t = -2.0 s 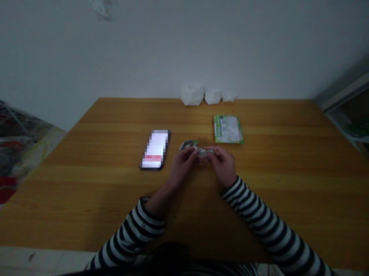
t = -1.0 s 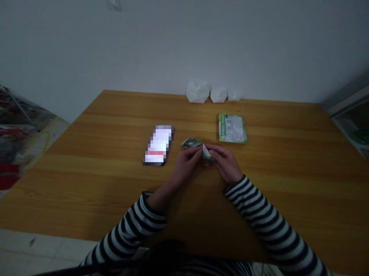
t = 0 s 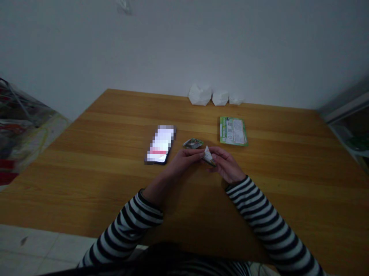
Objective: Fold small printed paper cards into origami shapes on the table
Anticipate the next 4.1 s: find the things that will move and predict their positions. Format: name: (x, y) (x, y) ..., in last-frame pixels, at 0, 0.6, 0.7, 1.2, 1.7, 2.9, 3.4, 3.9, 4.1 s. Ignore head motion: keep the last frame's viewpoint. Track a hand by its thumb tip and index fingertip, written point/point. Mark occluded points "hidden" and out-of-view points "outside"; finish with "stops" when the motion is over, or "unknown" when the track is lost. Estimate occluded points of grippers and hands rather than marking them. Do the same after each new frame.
left hand: (205, 156)/(209, 153) (209, 158)/(210, 155) (210, 159)/(211, 158) (208, 155)/(209, 157) (211, 162)/(210, 153) (201, 152)/(203, 152) (208, 154)/(204, 151) (207, 151)/(209, 159) (203, 148)/(206, 149)
right hand: (212, 155)/(208, 150) (210, 162)/(212, 153) (211, 159)/(213, 155) (209, 155)/(210, 154) (211, 154)/(209, 149) (208, 161)/(207, 147) (210, 154)/(211, 148) (209, 154)/(212, 142) (214, 151)/(213, 145)

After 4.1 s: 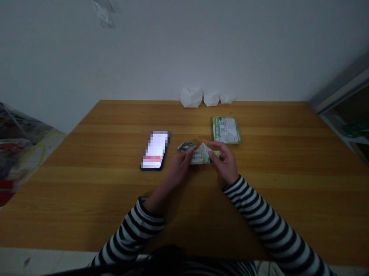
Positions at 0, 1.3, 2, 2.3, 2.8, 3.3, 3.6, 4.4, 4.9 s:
left hand: (196, 150)/(201, 151) (194, 151)/(194, 143) (197, 159)/(199, 157) (201, 162)/(205, 158) (201, 160)/(204, 159) (207, 161)/(210, 159) (198, 162)/(201, 155) (201, 157)/(204, 146) (197, 156)/(203, 150)
right hand: (208, 152)/(207, 146) (206, 156)/(206, 148) (205, 157)/(205, 152) (206, 155)/(206, 156) (205, 155)/(204, 155) (208, 153)/(206, 155) (198, 161)/(197, 148) (206, 155)/(203, 151) (205, 157)/(204, 151)

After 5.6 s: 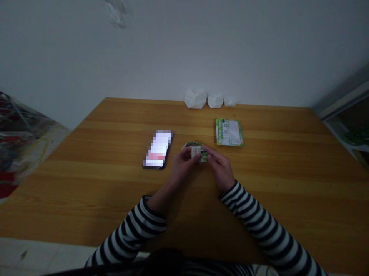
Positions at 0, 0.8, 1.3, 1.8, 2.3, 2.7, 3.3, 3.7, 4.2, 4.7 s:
green and white printed origami paper: (199, 154) (203, 155) (204, 157) (204, 159) (205, 155) (210, 152) (207, 156) (204, 156) (206, 157) (207, 158)
left hand: (203, 157)/(198, 151) (201, 159)/(203, 153) (202, 161)/(208, 153) (203, 162)/(208, 155) (201, 161)/(205, 149) (204, 157)/(205, 156) (201, 159)/(202, 158) (200, 161)/(199, 163) stops
right hand: (206, 156)/(203, 146) (206, 159)/(206, 161) (206, 159)/(207, 162) (206, 161)/(208, 164) (205, 158)/(204, 148) (209, 155)/(212, 139) (207, 160)/(202, 149) (205, 159)/(202, 151) (204, 158)/(206, 153) (202, 160)/(201, 154)

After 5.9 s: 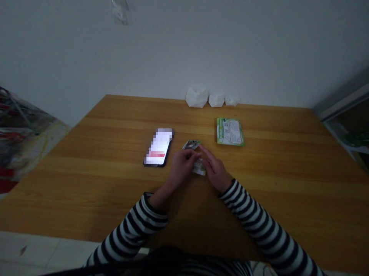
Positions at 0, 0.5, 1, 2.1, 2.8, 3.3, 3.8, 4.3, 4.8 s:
green and white printed origami paper: (199, 166) (208, 153) (206, 155) (206, 153) (203, 155) (200, 161) (201, 154) (207, 160) (206, 159)
left hand: (200, 154)/(199, 160) (206, 159)/(206, 156) (205, 158)/(200, 155) (202, 152)/(201, 151) (200, 149)/(195, 148) (200, 152)/(200, 152) (198, 149)/(199, 150) (204, 152)/(204, 147) (206, 153)/(205, 149)
right hand: (201, 160)/(198, 145) (210, 155)/(207, 152) (208, 161)/(204, 151) (210, 155)/(211, 154) (209, 152)/(211, 153) (202, 156)/(206, 152) (202, 157)/(206, 152) (212, 161)/(205, 159) (212, 159)/(206, 157)

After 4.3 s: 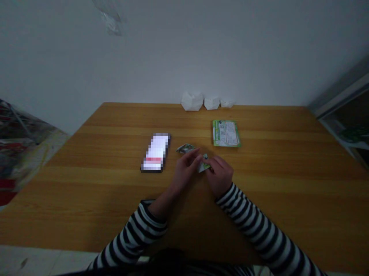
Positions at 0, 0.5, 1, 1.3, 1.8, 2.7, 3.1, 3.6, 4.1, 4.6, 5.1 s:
green and white printed origami paper: (204, 163) (202, 163) (197, 164) (202, 158) (202, 155) (204, 159) (205, 155) (201, 159) (204, 167) (198, 159) (205, 159)
left hand: (200, 155)/(201, 150) (201, 157)/(202, 153) (199, 157)/(198, 158) (201, 163)/(201, 157) (200, 158)/(197, 158) (203, 161)/(204, 157) (204, 163)/(207, 158) (201, 159)/(205, 152) (203, 157)/(207, 156) (201, 156)/(203, 152) (203, 156)/(204, 155)
right hand: (209, 164)/(201, 163) (209, 162)/(203, 161) (203, 165)/(199, 163) (208, 159)/(206, 159) (205, 158)/(207, 160) (206, 156)/(210, 155) (202, 158)/(199, 151) (206, 158)/(201, 157) (206, 155)/(201, 154) (210, 151)/(206, 153) (203, 159)/(200, 154)

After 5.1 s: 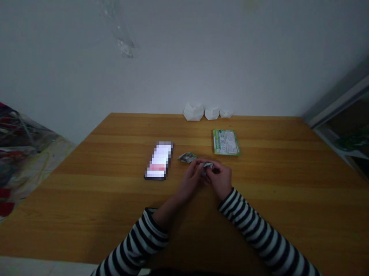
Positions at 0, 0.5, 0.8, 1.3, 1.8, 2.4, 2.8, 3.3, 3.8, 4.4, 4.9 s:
green and white printed origami paper: (207, 167) (200, 169) (201, 168) (201, 167) (201, 170) (196, 168) (196, 166) (201, 167) (201, 167) (196, 164) (187, 159)
left hand: (205, 165)/(207, 164) (203, 166)/(204, 165) (201, 169)/(203, 167) (200, 169)/(204, 168) (198, 168)/(201, 169) (192, 158)/(193, 162) (190, 158)/(193, 161) (200, 165)/(198, 164) (196, 160)/(200, 163) (192, 158)/(193, 163) (177, 154)/(180, 162)
right hand: (206, 168)/(202, 163) (203, 169)/(195, 159) (202, 167)/(199, 163) (203, 166)/(201, 164) (206, 170)/(206, 169) (195, 174)/(196, 172) (197, 172)/(197, 174) (202, 168)/(204, 165) (206, 167)/(205, 166) (197, 170)/(199, 171) (187, 182)/(183, 177)

